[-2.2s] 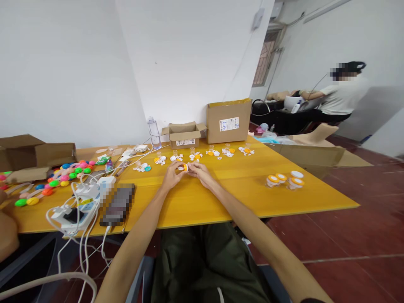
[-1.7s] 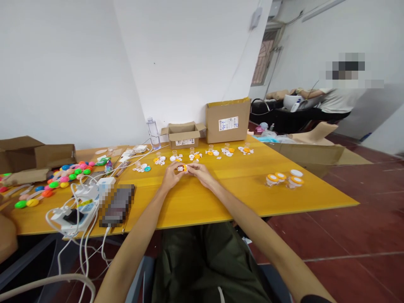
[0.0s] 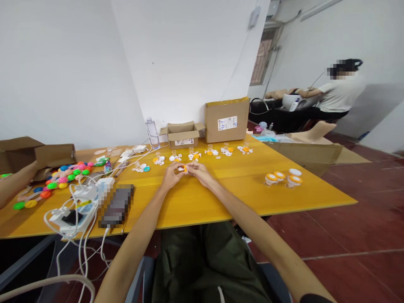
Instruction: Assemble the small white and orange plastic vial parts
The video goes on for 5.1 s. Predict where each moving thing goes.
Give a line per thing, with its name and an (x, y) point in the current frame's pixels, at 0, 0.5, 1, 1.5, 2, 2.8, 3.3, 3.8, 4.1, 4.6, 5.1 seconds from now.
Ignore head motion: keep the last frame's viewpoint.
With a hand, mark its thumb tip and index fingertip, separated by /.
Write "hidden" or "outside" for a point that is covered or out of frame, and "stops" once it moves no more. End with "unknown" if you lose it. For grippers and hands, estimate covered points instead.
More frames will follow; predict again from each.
left hand: (187, 171)/(187, 167) (186, 170)/(184, 168) (186, 174)/(185, 171) (185, 175)/(184, 171) (187, 172)/(185, 167) (185, 165)/(186, 170) (184, 165)/(183, 173) (183, 164)/(183, 173) (183, 165)/(182, 173) stops
right hand: (184, 169)/(185, 167) (186, 162)/(188, 163) (193, 168)/(189, 163) (187, 167)/(188, 164) (184, 171)/(187, 168) stops

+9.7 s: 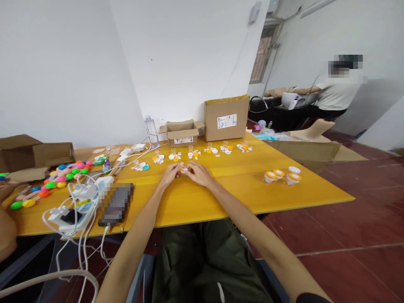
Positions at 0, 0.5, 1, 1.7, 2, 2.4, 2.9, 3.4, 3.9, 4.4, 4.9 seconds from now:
white and orange plastic vial: (183, 169) (183, 168) (183, 168) (184, 167) (185, 167) (184, 167) (194, 171) (232, 168) (247, 168) stops
left hand: (185, 163)/(183, 172) (183, 162)/(184, 170) (184, 163)/(183, 170) (185, 165)/(186, 167) (186, 165)/(187, 166) (185, 166)/(186, 164) (192, 175)/(189, 170) (192, 174)/(188, 174) (195, 178)/(194, 175) (250, 190)/(238, 167) (257, 184)/(244, 167)
right hand: (181, 172)/(186, 174) (182, 172)/(186, 173) (182, 172)/(184, 172) (182, 166)/(189, 177) (184, 161)/(188, 176) (182, 168)/(185, 176) (197, 177)/(191, 169) (229, 171)/(230, 168) (266, 161)/(274, 156) (261, 166)/(259, 161) (241, 170)/(241, 163)

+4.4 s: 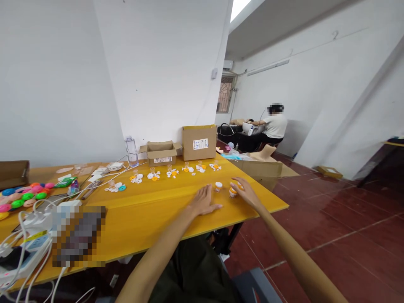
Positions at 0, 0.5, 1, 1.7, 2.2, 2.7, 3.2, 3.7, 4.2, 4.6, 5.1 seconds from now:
white plastic disc: (150, 176) (150, 176) (150, 176) (150, 176) hidden hidden hidden hidden hidden (157, 192) (155, 191)
small clear plastic cup: hidden hidden (153, 170) (153, 170) hidden hidden hidden hidden (166, 190) (170, 186) hidden
white patterned plastic insert: hidden hidden hidden hidden hidden hidden hidden (159, 187) (156, 184) (161, 178) (161, 178)
left hand: (222, 207)/(212, 186) (228, 201)/(217, 185) (210, 203)/(207, 193) (177, 191)/(176, 181) (162, 178)/(161, 173) (160, 179)/(163, 178) (166, 193)/(170, 190) (171, 203)/(176, 195) (164, 195)/(168, 188) (163, 197)/(166, 189) (160, 194)/(163, 193)
right hand: (229, 184)/(228, 180) (214, 189)/(214, 182) (220, 179)/(220, 178) (223, 178)/(221, 170) (204, 193)/(199, 184) (195, 201)/(188, 195) (178, 200)/(174, 199) (173, 194)/(171, 194) (166, 194)/(165, 193) (168, 189)/(167, 187) (168, 192)/(165, 192)

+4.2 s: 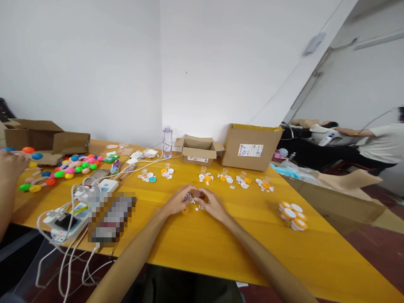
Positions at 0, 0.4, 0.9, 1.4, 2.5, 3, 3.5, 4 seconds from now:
orange plastic disc: (185, 210) (185, 210) (185, 210) (185, 210) (185, 210) (185, 210) (185, 205) (188, 199)
small white plastic gear: (201, 207) (201, 207) (201, 207) (201, 207) (194, 205) (193, 209) stops
left hand: (192, 199)/(198, 192) (190, 201)/(195, 192) (187, 196)/(191, 195) (183, 194)/(190, 191) (179, 196)/(184, 194) (181, 198)/(184, 195) (186, 213)/(185, 204) (189, 205)/(189, 198)
right hand: (194, 198)/(193, 195) (198, 192)/(195, 189) (196, 196)/(193, 196) (194, 200)/(191, 202) (192, 204)/(190, 204) (193, 205)/(190, 208) (199, 199)/(197, 203) (191, 208)/(190, 211)

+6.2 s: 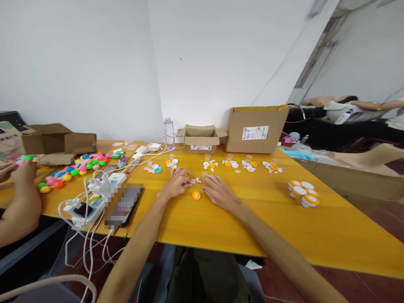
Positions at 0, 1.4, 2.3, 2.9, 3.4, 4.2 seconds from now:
left hand: (189, 185)/(191, 189) (197, 191)/(195, 190) (189, 181)/(194, 182) (187, 181)/(193, 182) (187, 181)/(193, 181) (197, 189)/(196, 192)
right hand: (204, 189)/(199, 192) (208, 188)/(206, 189) (213, 183)/(204, 182) (215, 184)/(206, 183) stops

